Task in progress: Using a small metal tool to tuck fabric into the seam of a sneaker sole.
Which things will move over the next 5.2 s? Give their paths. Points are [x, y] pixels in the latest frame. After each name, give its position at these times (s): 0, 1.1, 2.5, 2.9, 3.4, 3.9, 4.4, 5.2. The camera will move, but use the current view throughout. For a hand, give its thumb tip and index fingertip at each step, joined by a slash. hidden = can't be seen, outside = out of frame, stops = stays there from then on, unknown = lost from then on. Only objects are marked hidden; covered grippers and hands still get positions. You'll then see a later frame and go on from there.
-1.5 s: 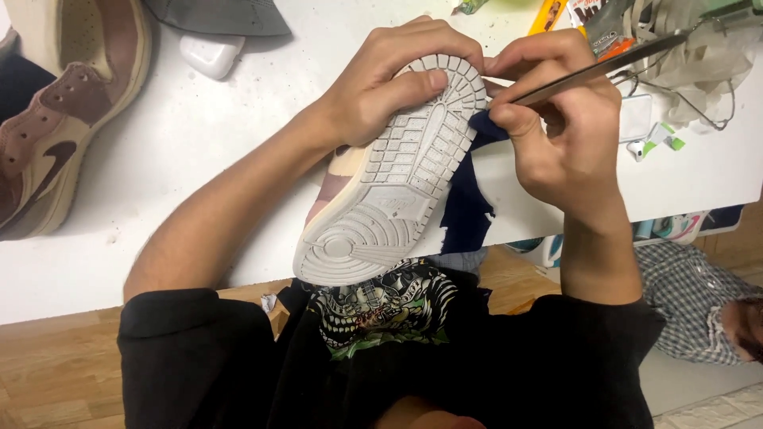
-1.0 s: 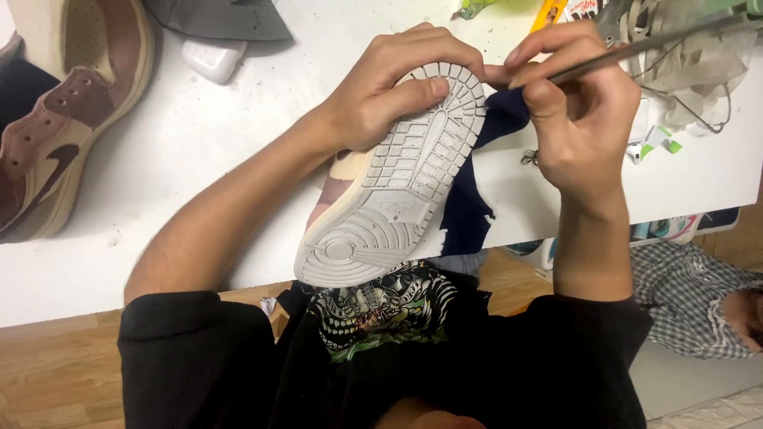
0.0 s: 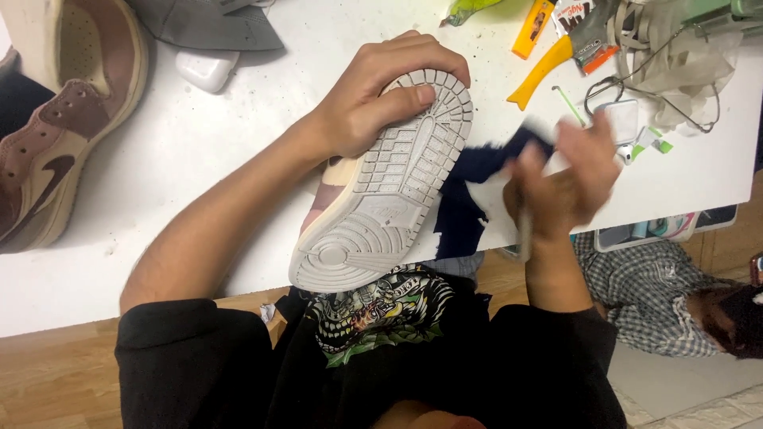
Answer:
metal tweezers: [525, 226] [681, 70] [591, 138] [573, 137] [566, 144] [587, 56] [582, 48] [446, 297]
navy fabric strip: [471, 173] [499, 153] [479, 158] stops
left hand: [434, 94]/[465, 84] [433, 90]/[464, 83] [437, 89]/[467, 83] [437, 90]/[467, 81] [439, 90]/[469, 81] [435, 91]/[466, 85] [397, 46]/[463, 85] [401, 46]/[462, 81]
right hand: [533, 149]/[555, 133] [621, 68]/[593, 83] [505, 134]/[515, 117] [492, 126]/[499, 114] [507, 130]/[512, 108] [523, 84]/[522, 97] [525, 56]/[540, 69] [429, 274]/[463, 268]

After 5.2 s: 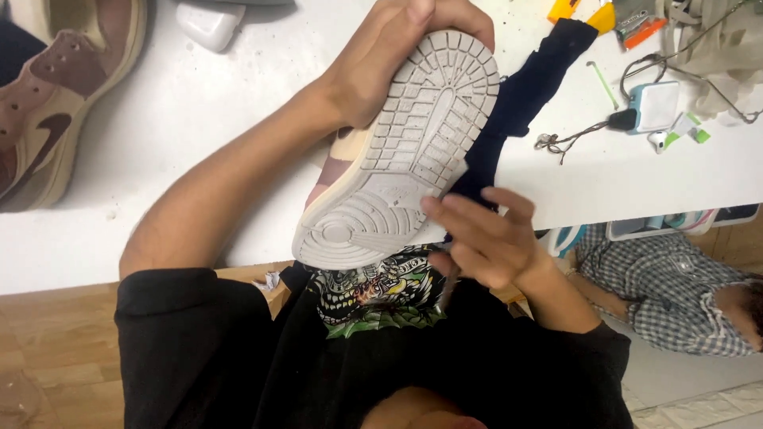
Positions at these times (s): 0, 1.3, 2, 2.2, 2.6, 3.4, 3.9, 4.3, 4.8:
pink and cream sneaker with grey sole: [399, 157] [390, 165] [392, 162] [392, 162] [393, 160] [391, 164] [389, 171] [394, 167] [398, 167]
metal tweezers: [451, 284] [508, 191] [504, 179] [513, 177] [546, 168] [637, 180] [682, 42] [648, 59] [618, 51]
left hand: [422, 3]/[488, 49] [436, 22]/[483, 47] [436, 24]/[483, 47] unknown
right hand: [435, 258]/[471, 255] [439, 190]/[454, 188] [443, 180]/[452, 185] [448, 175]/[456, 181] [473, 153]/[475, 166] [595, 174]/[574, 137] [655, 6]/outside [633, 34]/[606, 16] [618, 35]/[566, 32]

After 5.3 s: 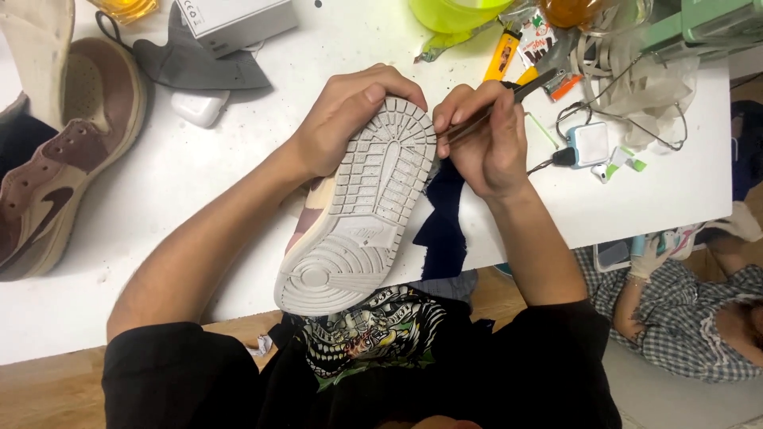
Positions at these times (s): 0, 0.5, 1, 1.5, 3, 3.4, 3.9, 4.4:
metal tweezers: [498, 102] [495, 109] [496, 109] [496, 110] [489, 103] [474, 113] stops
left hand: [380, 89]/[422, 107] [382, 89]/[421, 107] [383, 87]/[422, 107] [384, 88]/[422, 108] [382, 85]/[423, 106] [385, 84]/[425, 107] [396, 116]/[428, 106] [392, 115]/[430, 112]
right hand: [503, 95]/[461, 120] [504, 98]/[458, 123] [504, 99]/[457, 126] [506, 100]/[459, 128] [498, 95]/[455, 117] [483, 94]/[440, 123] stops

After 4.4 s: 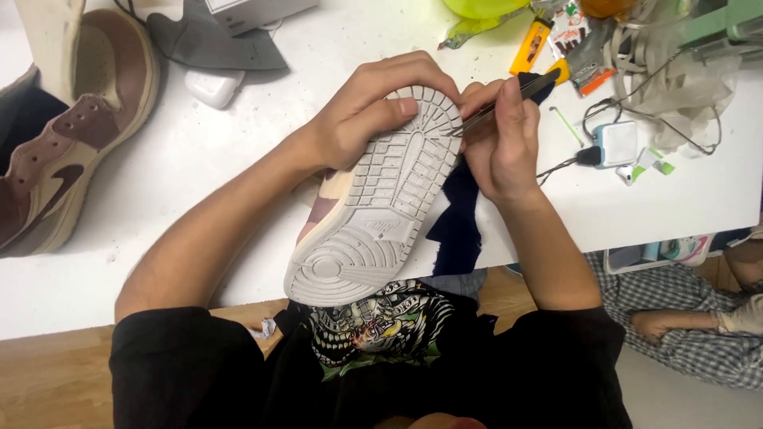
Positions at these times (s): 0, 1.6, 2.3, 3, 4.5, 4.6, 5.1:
pink and cream sneaker with grey sole: [374, 199] [375, 200] [372, 199] [372, 197] [391, 189] [388, 191] [375, 195]
metal tweezers: [501, 105] [496, 102] [496, 103] [493, 104] [702, 179] [641, 200] [465, 284]
left hand: [417, 103]/[456, 102] [412, 91]/[457, 101] [410, 88]/[454, 96] [413, 87]/[452, 100] [419, 81]/[453, 95] [416, 84]/[451, 96] [392, 88]/[371, 106]
right hand: [512, 84]/[466, 116] [505, 81]/[463, 115] [506, 83]/[463, 115] [501, 81]/[461, 116] [654, 163]/[628, 160] [585, 197]/[569, 191] [447, 278]/[468, 280]

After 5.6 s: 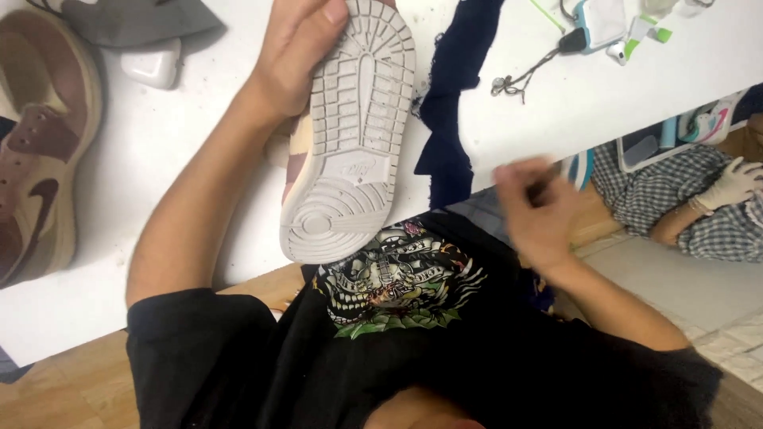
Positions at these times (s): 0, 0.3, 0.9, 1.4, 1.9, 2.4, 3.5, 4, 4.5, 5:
pink and cream sneaker with grey sole: [348, 137] [352, 137] [352, 133] [350, 135] [398, 143] [387, 123] [397, 134] stops
metal tweezers: [542, 185] [460, 220] [643, 39] [429, 205] hidden hidden hidden [549, 192] [663, 241] [619, 104]
navy fabric piece with thin tail: hidden [452, 218] [495, 98] [494, 68] [523, 42] [518, 60] [526, 58] [531, 65] [550, 108] [524, 77]
left hand: [345, 5]/[361, 31] [341, 6]/[345, 31] outside/[357, 21] [349, 2]/[391, 1] [429, 172]/[456, 160] [390, 207]/[450, 193] [477, 187]/[495, 150] [470, 164]/[486, 150] [489, 225]/[518, 172] [470, 173]/[486, 152]
right hand: [481, 191]/[486, 207] [443, 218]/[459, 215] [573, 23]/[581, 52] [423, 203]/[410, 184] [422, 207]/[418, 212] [487, 195]/[485, 192] [467, 177]/[469, 174] [497, 155]/[495, 152] [577, 194]/[537, 192] [549, 86]/[546, 74]

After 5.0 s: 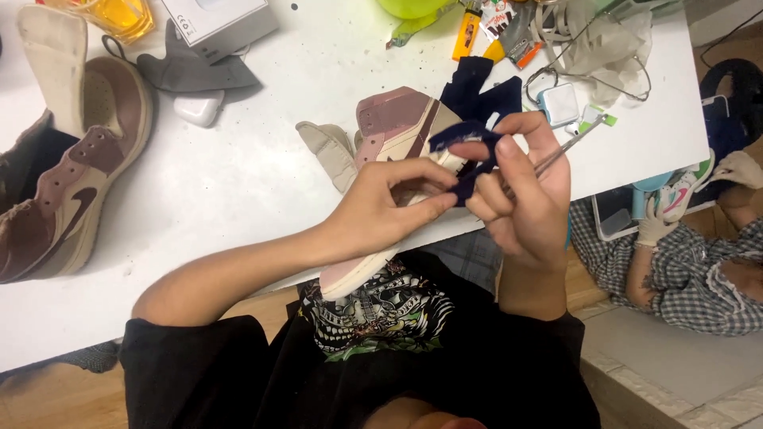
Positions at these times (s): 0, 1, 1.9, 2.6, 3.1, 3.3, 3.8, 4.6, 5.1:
metal tweezers: [554, 157] [535, 191] [547, 198] [543, 201] [545, 220] [539, 223] [529, 224] [507, 217] [534, 225]
navy fabric piece with thin tail: [483, 131] [471, 140] [478, 149] [480, 151] [478, 152] [479, 149] [473, 154] [472, 144] [476, 147]
left hand: [448, 204]/[460, 189] [438, 177]/[452, 131] [435, 199]/[455, 200] [464, 246]/[470, 249] [457, 227]/[467, 176] [443, 200]/[461, 188] [442, 195]/[457, 175] [427, 182]/[451, 166] [443, 199]/[461, 173]
right hand: [505, 142]/[502, 134] [586, 170]/[530, 171] [511, 181]/[492, 172] [519, 183]/[505, 174] [523, 205]/[508, 196] [510, 208]/[495, 204] [501, 209]/[486, 204] [471, 197]/[459, 192] [509, 201]/[498, 195]

